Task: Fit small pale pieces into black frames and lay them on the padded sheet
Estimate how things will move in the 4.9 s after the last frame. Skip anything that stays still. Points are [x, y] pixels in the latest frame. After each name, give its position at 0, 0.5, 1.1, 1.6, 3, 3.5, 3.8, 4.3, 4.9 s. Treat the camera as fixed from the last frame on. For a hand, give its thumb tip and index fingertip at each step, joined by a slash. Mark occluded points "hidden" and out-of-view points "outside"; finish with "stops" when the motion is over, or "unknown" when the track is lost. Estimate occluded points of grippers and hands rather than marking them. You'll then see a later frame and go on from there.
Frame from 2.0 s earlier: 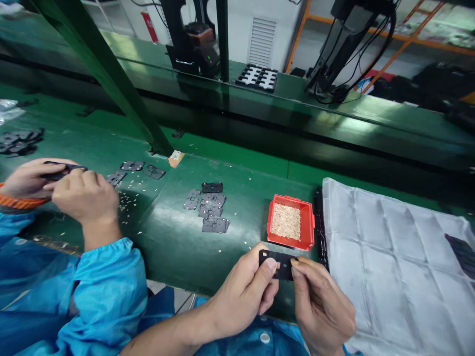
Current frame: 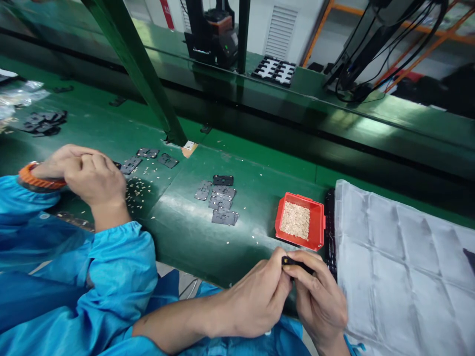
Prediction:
black plastic frame: [297, 265] [288, 264] [289, 251] [287, 255] [288, 269] [265, 257] [258, 251] [228, 226] [222, 189]
left hand: [292, 274]/[291, 278] [277, 257]/[279, 276] [279, 247]/[288, 244] [276, 243]/[275, 261] [274, 260]/[272, 280] [255, 246]/[253, 265] [248, 240]/[248, 259] [222, 230]/[231, 220] [225, 189]/[228, 185]
right hand: [299, 273]/[284, 271] [311, 283]/[310, 266] [298, 256]/[294, 244] [296, 263]/[291, 249] [299, 258]/[293, 270] [278, 258]/[270, 257] [264, 260]/[261, 250] [259, 256]/[255, 246] [268, 260]/[262, 261]

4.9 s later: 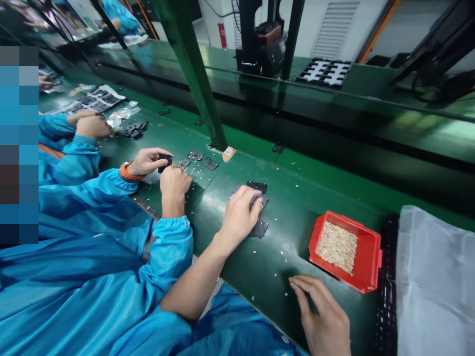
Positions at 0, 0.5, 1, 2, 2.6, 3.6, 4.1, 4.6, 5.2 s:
black plastic frame: hidden hidden hidden [331, 306] [340, 286] [348, 311] [348, 317] [351, 322] [352, 318]
left hand: [258, 198]/[261, 194] [294, 146]/[289, 140] [295, 153]/[288, 148] [343, 315]/[337, 321] [341, 303]/[338, 303] [351, 300]/[327, 315] [354, 303]/[326, 316] [357, 310]/[330, 324] [348, 301]/[328, 318]

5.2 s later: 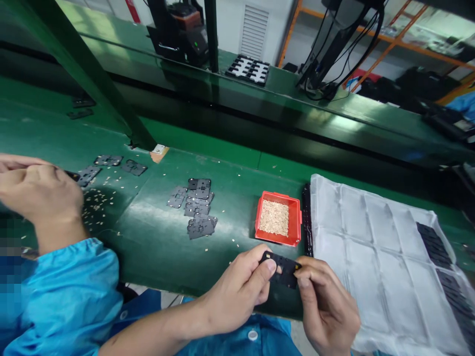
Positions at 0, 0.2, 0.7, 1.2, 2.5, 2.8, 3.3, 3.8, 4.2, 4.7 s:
black plastic frame: [281, 269] [274, 255] [270, 257] [274, 257] [277, 259] [274, 259] [275, 264] [272, 267] [270, 269] [267, 269]
left hand: [275, 258]/[266, 278] [268, 250]/[265, 267] [253, 243]/[250, 264] [259, 252]/[260, 266] [265, 257]/[269, 267] [264, 256]/[268, 268] [264, 259]/[266, 276] [259, 256]/[260, 277] [257, 254]/[256, 274] [256, 255]/[252, 276]
right hand: [304, 281]/[297, 285] [298, 271]/[301, 263] [279, 274]/[287, 270] [284, 271]/[293, 261] [291, 257]/[286, 254] [287, 259]/[284, 252] [288, 259]/[287, 262] [283, 268]/[284, 267] [279, 272]/[279, 268] [276, 273]/[275, 267]

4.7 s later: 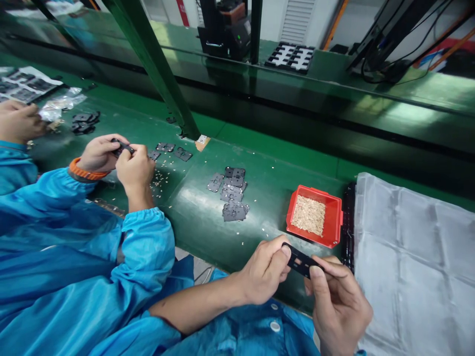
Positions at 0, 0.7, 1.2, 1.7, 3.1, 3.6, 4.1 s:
black plastic frame: [302, 262] [296, 260] [284, 257] [254, 240] hidden hidden hidden
bunch of black frames: [234, 202] [234, 202] [234, 202] [234, 202] [233, 189] [232, 188] [235, 193]
left hand: [292, 245]/[285, 265] [282, 239]/[275, 261] [272, 246]/[267, 265] [243, 232]/[243, 245] [231, 200]/[228, 184] [231, 188]/[228, 179] [234, 201]/[234, 189]
right hand: [311, 269]/[310, 262] [305, 267]/[303, 258] [296, 248]/[292, 251] [262, 235]/[263, 236] [238, 201]/[236, 177] [236, 202]/[231, 176] [240, 202]/[232, 186]

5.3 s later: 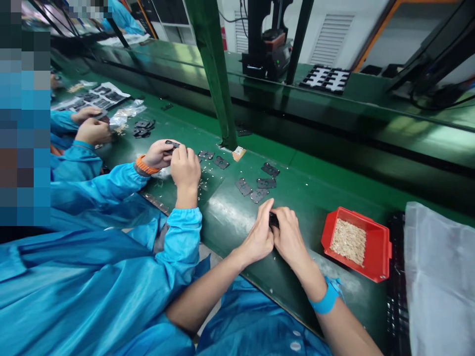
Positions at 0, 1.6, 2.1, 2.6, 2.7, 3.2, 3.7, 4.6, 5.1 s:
bunch of black frames: [273, 220] [292, 230] outside hidden hidden hidden hidden hidden hidden
black plastic frame: hidden [258, 197] [343, 244] outside outside outside outside hidden hidden
left hand: [267, 233]/[275, 202] [259, 199]/[258, 194] unknown
right hand: [278, 226]/[268, 215] [278, 234]/[289, 228] outside/[380, 316] unknown

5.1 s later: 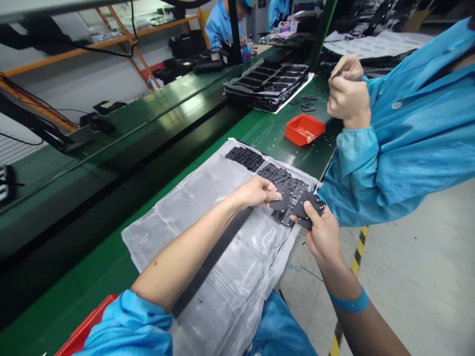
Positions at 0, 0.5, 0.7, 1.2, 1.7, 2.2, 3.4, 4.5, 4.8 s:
bunch of black frames: [309, 210] [294, 205] [298, 212] [299, 211] [310, 209] [313, 226] [299, 235] [297, 242] [297, 242]
black plastic frame: hidden hidden hidden hidden hidden [286, 209] [271, 226] [268, 234] [268, 234]
left hand: [285, 199]/[275, 201] [288, 197]/[277, 200] [280, 200]/[271, 201] [273, 201]/[267, 199] [277, 197]/[269, 197] [279, 217]/[271, 223] [256, 241]/[256, 242] [255, 249]/[255, 250] [255, 247]/[254, 249]
right hand: [302, 199]/[305, 198] [285, 198]/[290, 195] [293, 199]/[292, 199] [296, 205]/[299, 199] [296, 204]/[296, 195] [297, 223]/[291, 221] [280, 238]/[289, 256] [280, 243]/[289, 264] [279, 244]/[287, 263]

